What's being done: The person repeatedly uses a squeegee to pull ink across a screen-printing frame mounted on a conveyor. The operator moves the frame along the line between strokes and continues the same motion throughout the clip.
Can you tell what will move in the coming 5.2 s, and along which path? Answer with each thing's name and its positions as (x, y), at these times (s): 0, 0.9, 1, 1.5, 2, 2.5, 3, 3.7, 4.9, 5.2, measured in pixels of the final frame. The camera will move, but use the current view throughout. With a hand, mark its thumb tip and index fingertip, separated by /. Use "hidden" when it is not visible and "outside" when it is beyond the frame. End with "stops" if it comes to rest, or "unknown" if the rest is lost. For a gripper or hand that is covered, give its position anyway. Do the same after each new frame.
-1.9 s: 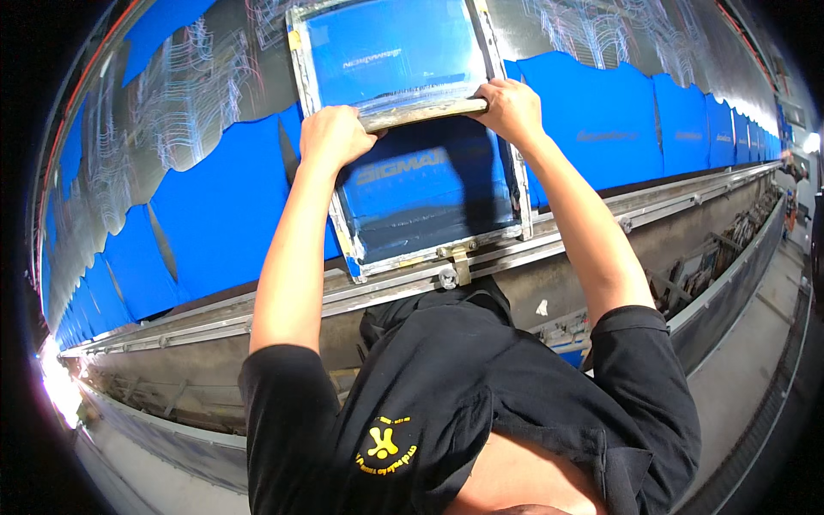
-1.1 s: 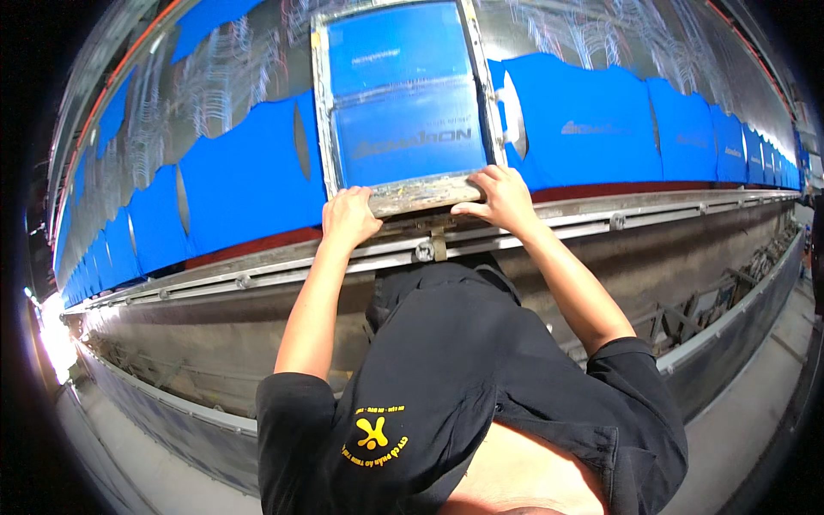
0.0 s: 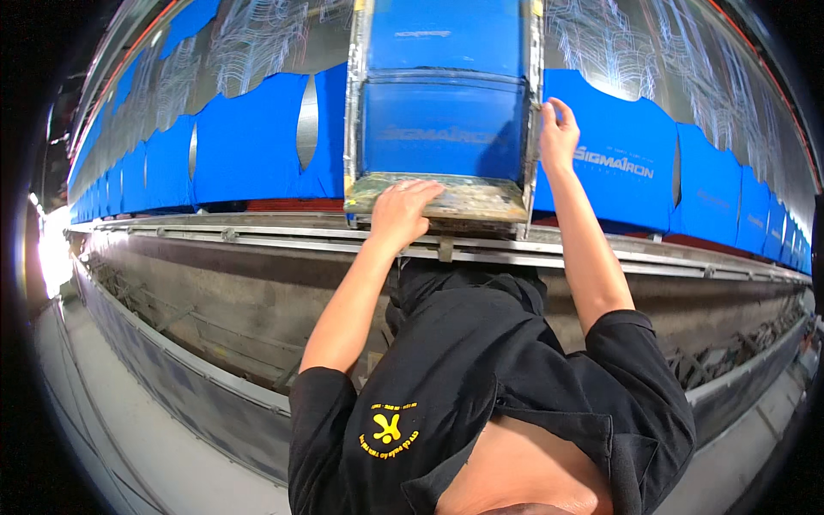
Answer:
wooden squeegee: (438, 198) (414, 122) (416, 122) (419, 105) (404, 207) (414, 179) (410, 107) (412, 86) (410, 122) (421, 85)
metal screen-printing frame: (445, 94) (416, 97) (417, 98) (418, 107) (420, 103) (422, 108) (422, 102) (414, 97) stops
left hand: (415, 213)/(440, 187) (394, 139)/(416, 112) (394, 138)/(417, 113) (404, 113)/(418, 96) (386, 220)/(407, 197) (411, 198)/(404, 178) (406, 123)/(400, 107) (375, 102)/(358, 93) (356, 134)/(354, 116) (379, 96)/(365, 84)
right hand: (545, 105)/(550, 101) (531, 101)/(516, 104) (531, 102)/(516, 105) (529, 100)/(517, 105) (524, 89)/(513, 93) (526, 93)/(518, 97) (534, 100)/(517, 103) (462, 91)/(485, 68) (472, 132)/(478, 125) (479, 90)/(486, 84)

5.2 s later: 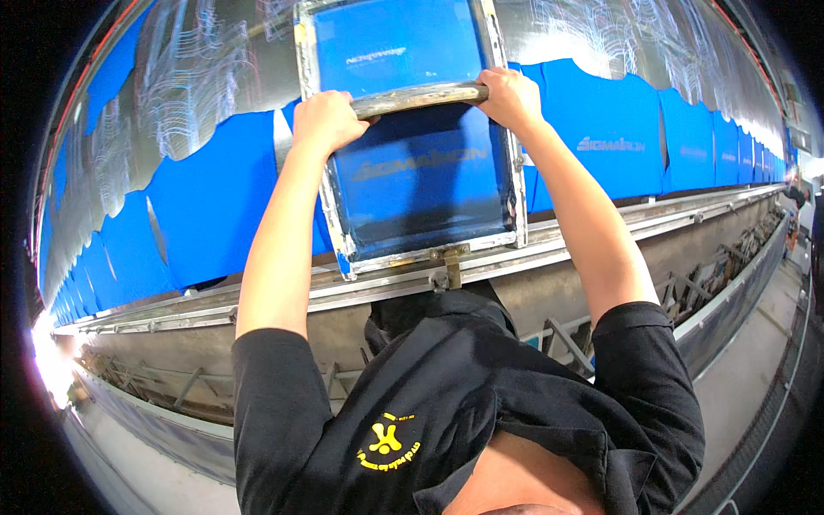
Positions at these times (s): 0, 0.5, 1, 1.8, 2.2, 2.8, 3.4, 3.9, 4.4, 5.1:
wooden squeegee: (415, 98) (428, 197) (427, 187) (431, 201) (425, 225) (341, 245) (216, 267) (210, 205) (207, 197) (196, 219)
metal screen-printing frame: (412, 116) (412, 116) (412, 116) (412, 116) (401, 124) (310, 128) (219, 171) (211, 180) (212, 184) (213, 176)
left hand: (368, 121)/(346, 107) (374, 229)/(362, 204) (370, 214)/(352, 203) (376, 232)/(366, 203) (401, 249)/(403, 222) (327, 264)/(337, 230) (206, 281)/(212, 258) (204, 223)/(203, 198) (206, 211)/(205, 191) (195, 234)/(193, 213)
right hand: (479, 94)/(485, 86) (495, 199)/(493, 185) (492, 183)/(500, 174) (496, 199)/(494, 188) (515, 124)/(524, 112) (441, 85)/(449, 72) (289, 142)/(297, 137) (280, 142)/(283, 143) (277, 140)/(283, 141) (284, 135)/(290, 137)

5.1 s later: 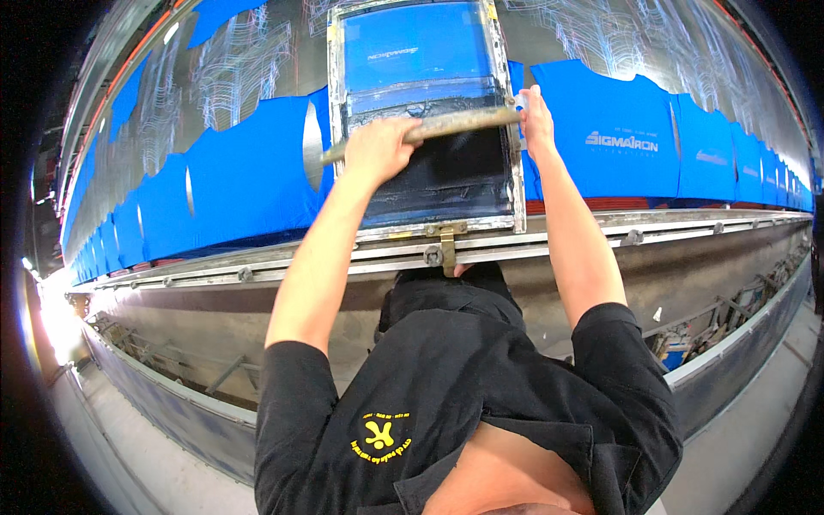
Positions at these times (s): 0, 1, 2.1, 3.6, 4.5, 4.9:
wooden squeegee: (422, 129) (430, 135) (419, 97) (429, 98) (436, 195) (421, 210)
metal screen-printing frame: (424, 103) (421, 106) (421, 106) (421, 106) (430, 108) (405, 104)
left hand: (414, 145)/(419, 123) (383, 158)/(373, 139) (385, 116)/(358, 107) (387, 115)/(371, 105) (411, 213)/(424, 184) (403, 226)/(420, 194)
right hand: (535, 87)/(518, 95) (485, 140)/(484, 121) (469, 104)/(478, 94) (476, 101)/(487, 88) (530, 116)/(540, 108) (521, 78)/(524, 78)

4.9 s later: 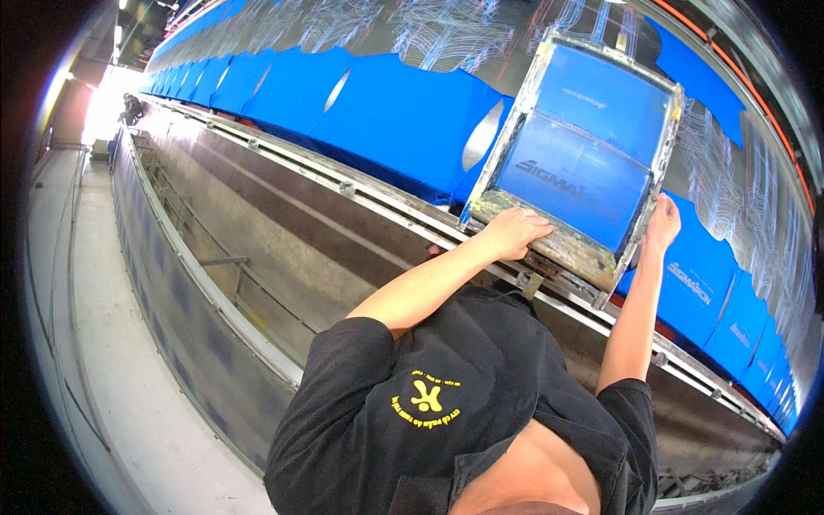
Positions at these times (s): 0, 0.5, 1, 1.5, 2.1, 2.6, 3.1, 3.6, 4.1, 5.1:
wooden squeegee: (543, 239) (406, 167) (382, 156) (400, 109) (426, 87) (383, 166) (420, 86) (428, 86) (400, 142) (433, 82)
metal screen-printing frame: (579, 154) (445, 97) (435, 98) (438, 96) (432, 106) stops
left hand: (522, 242)/(551, 227) (390, 174)/(413, 161) (363, 161)/(382, 148) (381, 113)/(398, 105) (416, 92)/(424, 86) (363, 173)/(382, 159) (413, 92)/(422, 82) (398, 86)/(392, 77) (360, 140)/(367, 124) (397, 83)/(397, 73)
right hand: (661, 194)/(661, 194) (532, 126)/(540, 125) (492, 118)/(508, 119) (505, 112)/(512, 118) (505, 115)/(507, 123) (505, 111)/(505, 119) (512, 117)/(503, 120) (449, 101)/(471, 96) (442, 165)/(441, 153) (467, 100)/(478, 95)

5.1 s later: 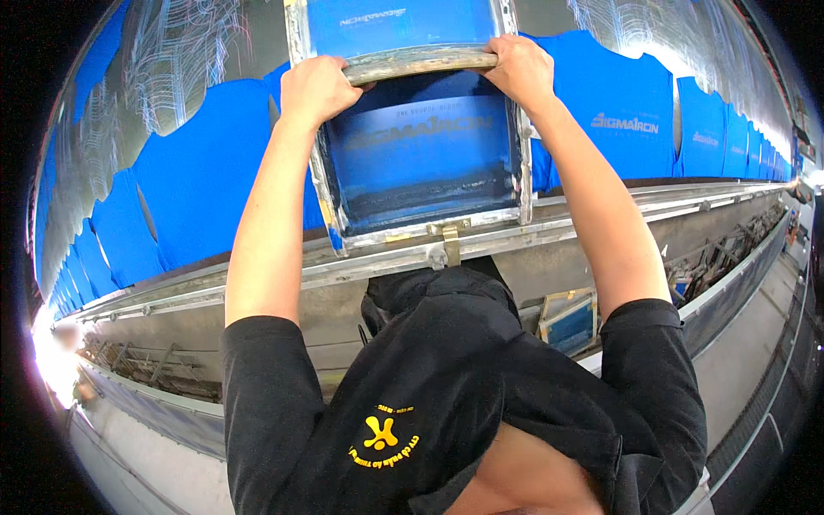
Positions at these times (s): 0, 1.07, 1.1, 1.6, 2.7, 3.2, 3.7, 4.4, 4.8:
wooden squeegee: (416, 63) (414, 80) (414, 77) (420, 132) (357, 230) (227, 258) (196, 171) (230, 250) (233, 279)
metal screen-printing frame: (409, 80) (409, 80) (409, 80) (409, 80) (345, 90) (215, 143) (226, 136) (228, 143) (225, 145)
left hand: (364, 91)/(342, 75) (352, 107)/(332, 100) (355, 107)/(334, 99) (361, 159)/(349, 136) (340, 247)/(352, 212) (219, 272)/(223, 246) (185, 189)/(195, 164) (229, 272)/(225, 247) (214, 296)/(217, 272)
right hand: (478, 68)/(489, 56) (477, 85)/(493, 73) (476, 84)/(491, 72) (490, 130)/(490, 117) (474, 64)/(480, 51) (288, 111)/(293, 101) (280, 118)/(284, 115) (282, 106)/(285, 101) (282, 107)/(285, 101)

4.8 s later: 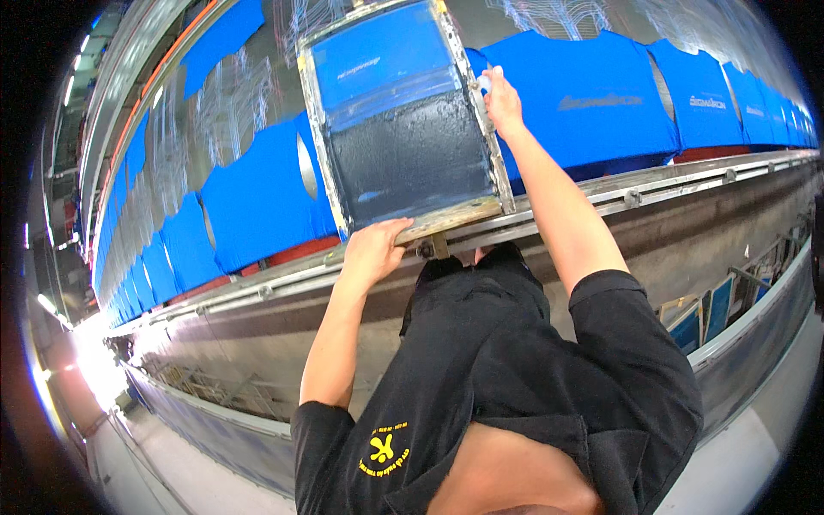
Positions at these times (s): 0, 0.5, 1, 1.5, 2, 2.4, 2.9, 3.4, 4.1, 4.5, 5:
wooden squeegee: (427, 225) (378, 85) (392, 73) (389, 80) (386, 99) (390, 111) (395, 119) (396, 119) (409, 119) (404, 137) (382, 108)
left hand: (394, 246)/(407, 217) (353, 99)/(372, 79) (369, 78)/(387, 63) (369, 85)/(385, 68) (366, 105)/(382, 89) (359, 114)/(390, 100) (367, 117)/(404, 110) (365, 126)/(395, 109) (379, 123)/(408, 109) (378, 139)/(410, 128) (375, 117)/(371, 104)
right hand: (495, 68)/(481, 73) (510, 71)/(487, 78) (507, 72)/(487, 80) (506, 72)/(486, 81) (508, 72)/(484, 82) (509, 72)/(483, 82) (512, 71)/(484, 79) stops

